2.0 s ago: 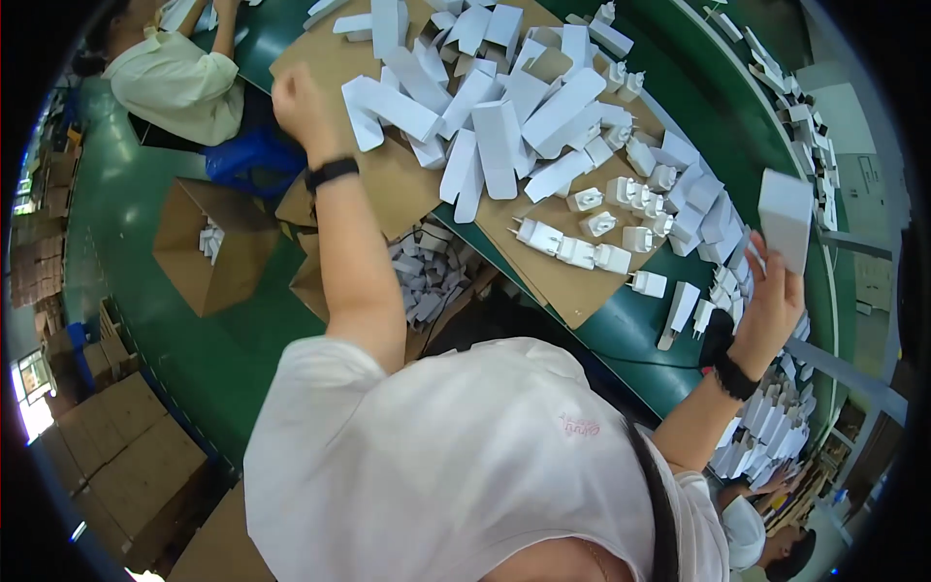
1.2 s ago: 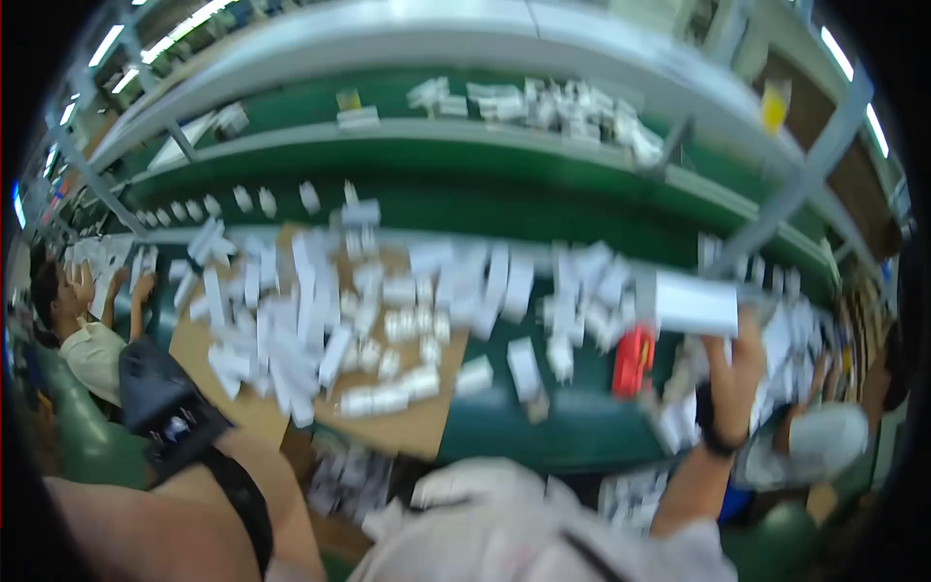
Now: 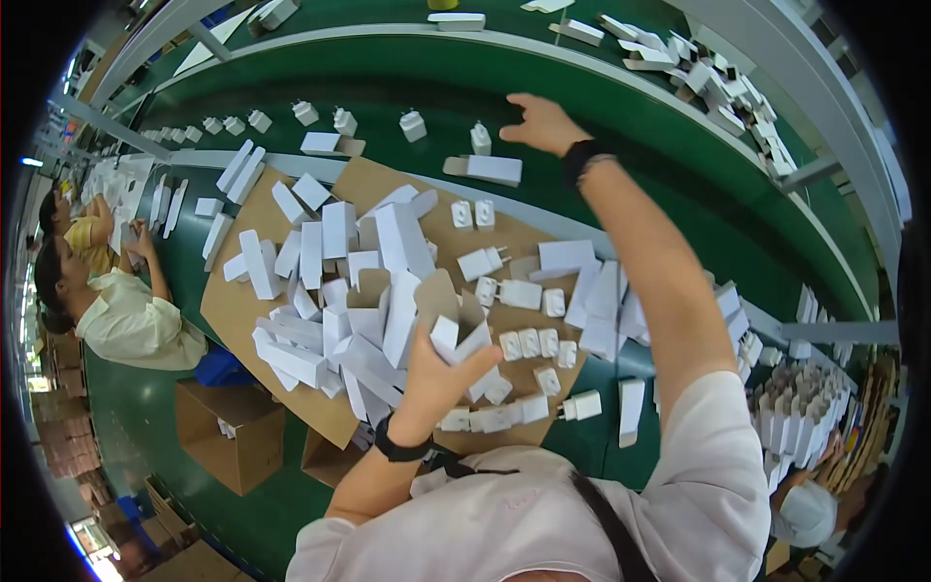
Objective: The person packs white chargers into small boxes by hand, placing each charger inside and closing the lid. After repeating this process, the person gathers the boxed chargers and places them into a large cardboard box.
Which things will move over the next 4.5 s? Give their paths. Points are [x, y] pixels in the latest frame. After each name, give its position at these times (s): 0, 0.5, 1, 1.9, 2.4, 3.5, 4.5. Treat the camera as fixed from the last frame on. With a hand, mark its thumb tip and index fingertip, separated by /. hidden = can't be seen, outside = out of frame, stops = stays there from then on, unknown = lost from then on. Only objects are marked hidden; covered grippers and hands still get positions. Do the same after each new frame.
small white box: [454, 327] [479, 304] [526, 302] [556, 327] [562, 312] [719, 238] [719, 238]
small white box: [492, 169] [492, 169] [492, 169] [492, 169] [492, 169] [532, 155] [545, 267]
white charger: [480, 138] [509, 117] [602, 278] [618, 346] [594, 335] hidden hidden
left hand: [489, 349]/[458, 308] [500, 306]/[468, 283] [566, 331]/[530, 284] [596, 380]/[567, 331] [611, 373]/[565, 293] [542, 176]/[516, 152] [528, 305]/[525, 258]
right hand: [500, 132]/[509, 98] [505, 138]/[515, 123] [612, 295]/[609, 263] [612, 357]/[629, 332] [622, 346]/[629, 335] [519, 139]/[518, 107] [630, 291]/[643, 244]

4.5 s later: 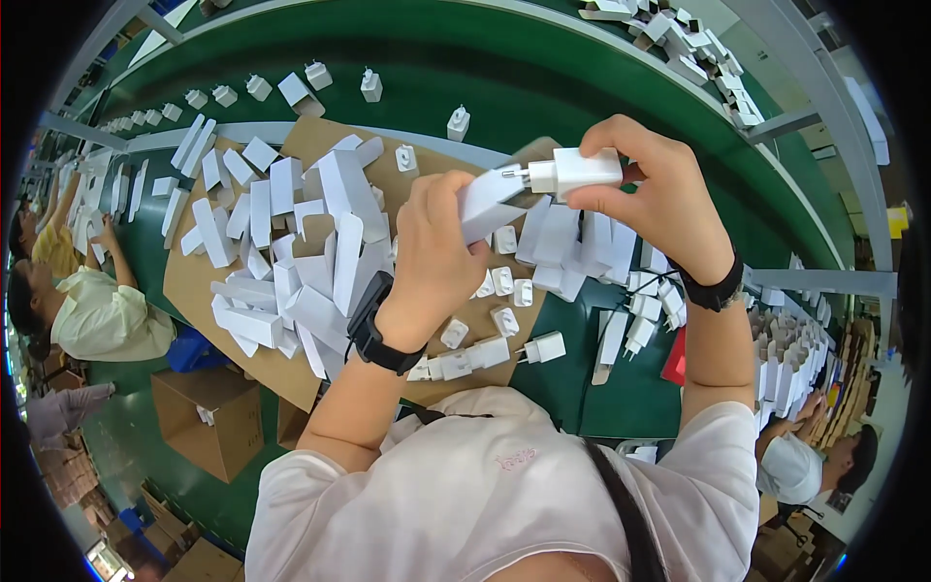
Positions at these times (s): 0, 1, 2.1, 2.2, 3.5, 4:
small white box: [495, 199] [528, 219] [697, 184] stops
small white box: hidden hidden [352, 134] [348, 137] [578, 300] [572, 285]
white charger: [579, 173] [550, 209] hidden hidden hidden hidden
white charger: [458, 124] [458, 124] [514, 129] [521, 122] [641, 282] [596, 257]
left hand: [475, 233]/[466, 179] [551, 262]/[504, 220] [358, 163]/[324, 151] [354, 169]/[321, 154] [546, 307]/[534, 263] [553, 287]/[530, 243]
right hand: [577, 203]/[587, 154] [568, 240]/[560, 220] [522, 144]/[514, 117] [526, 141]/[522, 116] [625, 301]/[637, 242] [601, 269]/[612, 246]

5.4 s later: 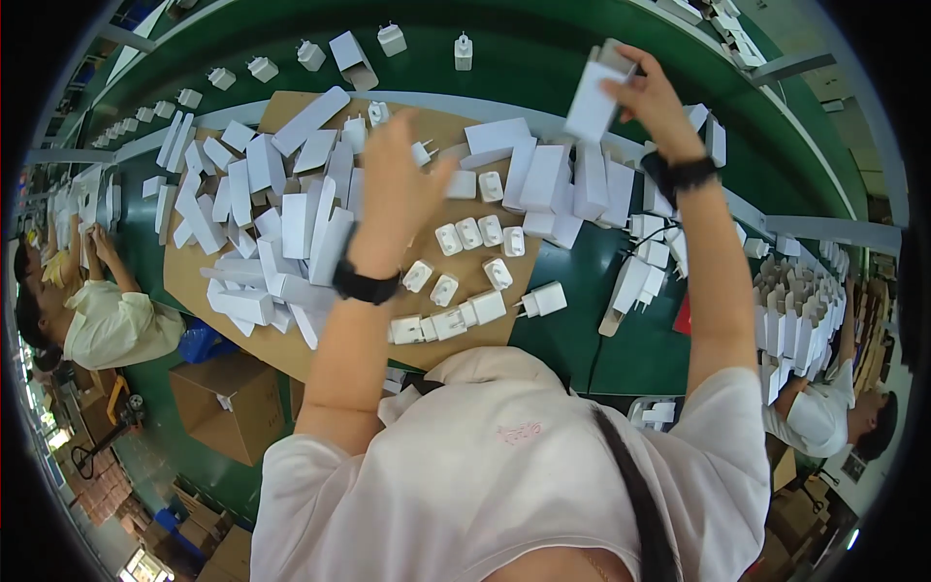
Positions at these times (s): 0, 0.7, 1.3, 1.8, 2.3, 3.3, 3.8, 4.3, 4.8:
small white box: [596, 96] [703, 127] stops
small white box: [495, 138] [490, 150] [427, 163] [478, 159] [503, 170] [626, 92] stops
white charger: [463, 52] [463, 52] [463, 52] [525, 64] [546, 137] hidden hidden hidden hidden
white charger: hidden hidden hidden hidden hidden hidden [485, 159] [706, 309] [711, 290]
left hand: [461, 171]/[429, 123] [426, 172]/[420, 161] [462, 175]/[413, 145] [461, 170]/[436, 134] [483, 199]/[470, 150] [355, 206]/[326, 162] [387, 190]/[362, 177] [373, 176]/[370, 169] [376, 218]/[344, 156]
right hand: [603, 89]/[615, 56] [511, 152]/[492, 124] [511, 81]/[520, 57] [534, 96]/[545, 46] [557, 164]/[557, 130] [531, 91]/[531, 62] [494, 168]/[482, 137] [724, 313]/[723, 266] [723, 306]/[732, 261]

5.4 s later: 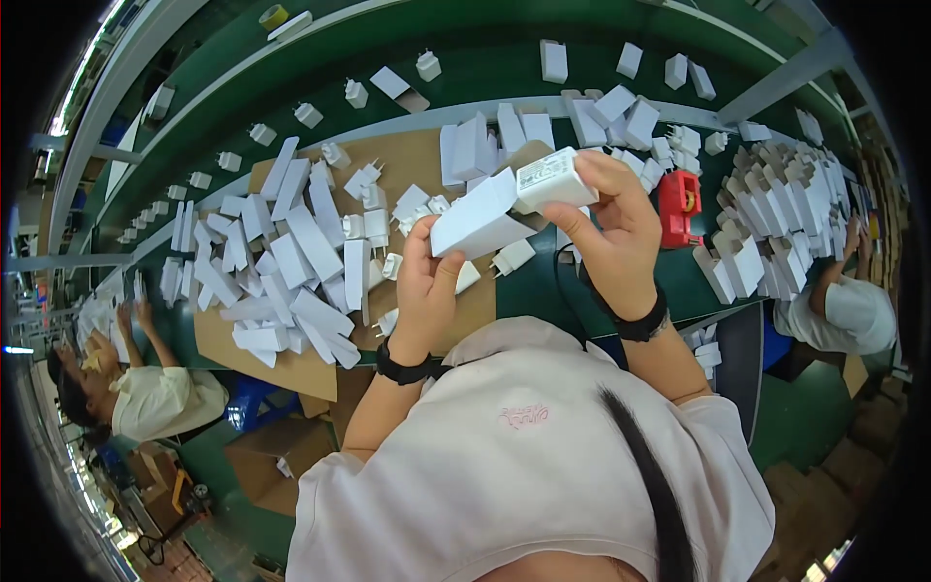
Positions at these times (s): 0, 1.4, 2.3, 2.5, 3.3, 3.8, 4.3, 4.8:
small white box: [480, 218] [542, 66] [573, 65] stops
small white box: hidden hidden [347, 132] [426, 160] [518, 267] [520, 155] [538, 24] [538, 24]
small white box: [396, 87] [396, 87] [396, 87] [396, 87] [396, 87] [396, 87] [501, 93] [385, 83]
white charger: [428, 65] [428, 65] [483, 81] [491, 195] [566, 231] hidden hidden hidden
left hand: [460, 253]/[444, 220] [329, 199]/[312, 186] [317, 169]/[315, 146] [407, 155]/[417, 143] [530, 291]/[498, 240] [500, 201]/[476, 173] [480, 66]/[493, 56] [420, 59]/[386, 34]
right hand: [552, 210]/[570, 166] [549, 56]/[546, 49] [465, 76]/[452, 76] [479, 200]/[460, 180] [566, 271]/[569, 221] [534, 143]/[526, 93] [523, 32]/[528, 8] [483, 68]/[463, 44]

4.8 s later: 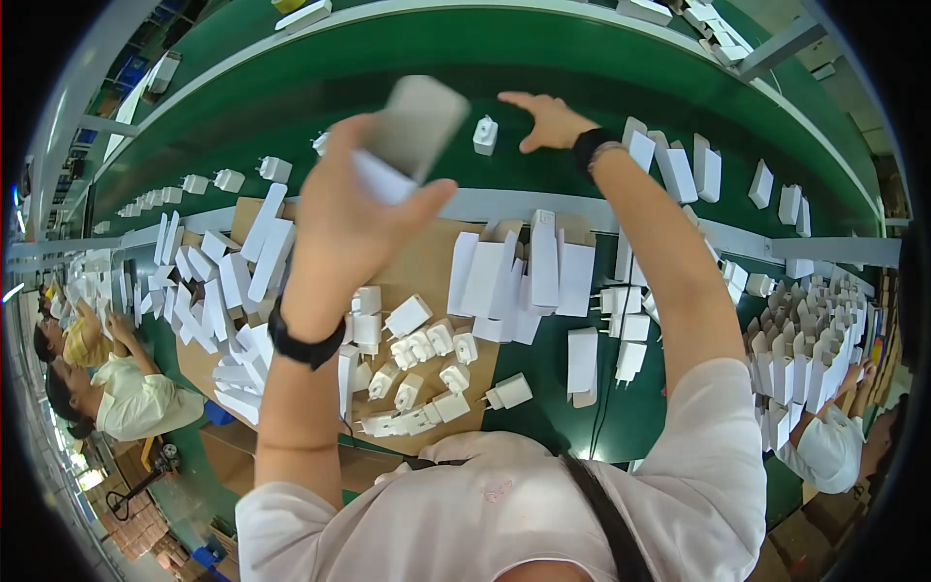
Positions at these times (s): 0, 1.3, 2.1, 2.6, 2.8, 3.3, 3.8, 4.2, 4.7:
small white box: [396, 153] [497, 223] [630, 175] stops
small white box: hidden [239, 300] [276, 241] [275, 308] [377, 344] [454, 322] [484, 310] [492, 277] [606, 172]
white charger: [484, 135] [498, 236] hidden hidden hidden hidden hidden hidden hidden
white charger: [328, 197] [328, 197] [475, 140] [465, 305] [542, 268] [515, 318] [529, 306] [487, 292] hidden
left hand: [440, 190]/[394, 127] [509, 274]/[443, 220] [291, 259]/[271, 242] [338, 300]/[321, 245] [424, 372]/[381, 280] [469, 355]/[445, 304] [494, 352]/[457, 309] [505, 333]/[446, 279] [275, 235]/[253, 213]
right hand: [527, 140]/[507, 99] [488, 273]/[499, 162] [476, 154]/[464, 120] [444, 328]/[424, 269] [559, 267]/[521, 236] [500, 371]/[485, 312] [516, 375]/[528, 316] [493, 353]/[500, 256] [544, 130]/[549, 87]

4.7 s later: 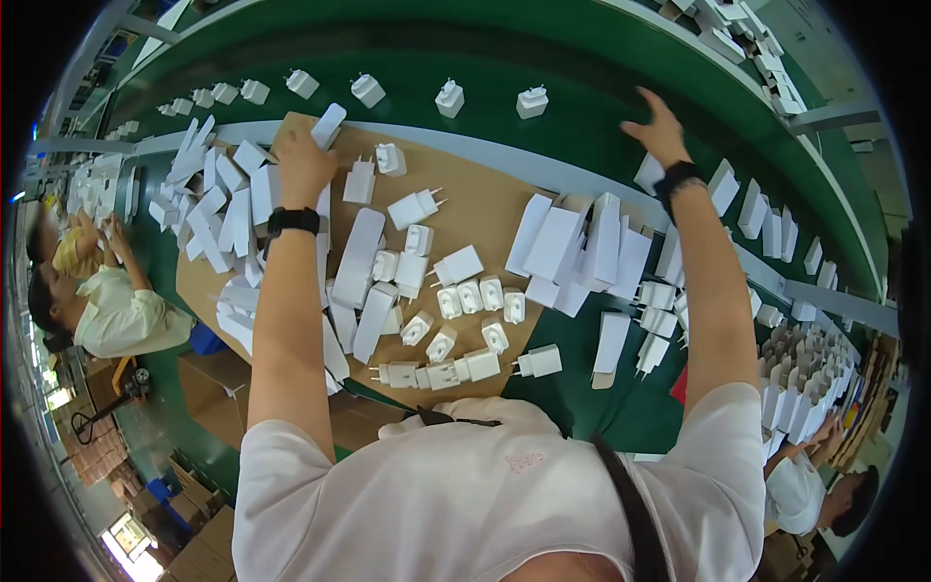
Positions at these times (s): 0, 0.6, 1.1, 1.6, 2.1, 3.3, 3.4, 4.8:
small white box: [326, 128] [441, 200] [548, 380] [554, 405] [561, 318] [666, 194] stops
small white box: hidden hidden hidden hidden hidden [480, 252] [497, 249] [577, 262]
white charger: [531, 102] [603, 156] [619, 453] [614, 438] [564, 311] hidden hidden hidden
white charger: [449, 99] [449, 99] [449, 99] [449, 99] [449, 99] [538, 305] [543, 315] [579, 278]
left hand: [329, 154]/[311, 125] [432, 188]/[439, 163] [546, 388]/[542, 324] [547, 398]/[554, 355] [553, 332]/[549, 276] [458, 236]/[432, 166] [474, 240]/[451, 174] [561, 293]/[552, 239]
right hand: [626, 125]/[639, 89] [592, 181]/[587, 134] [600, 454]/[633, 388] [605, 425]/[625, 417] [595, 355]/[628, 302] [555, 305]/[528, 247] [549, 319]/[529, 260] [579, 304]/[601, 211]

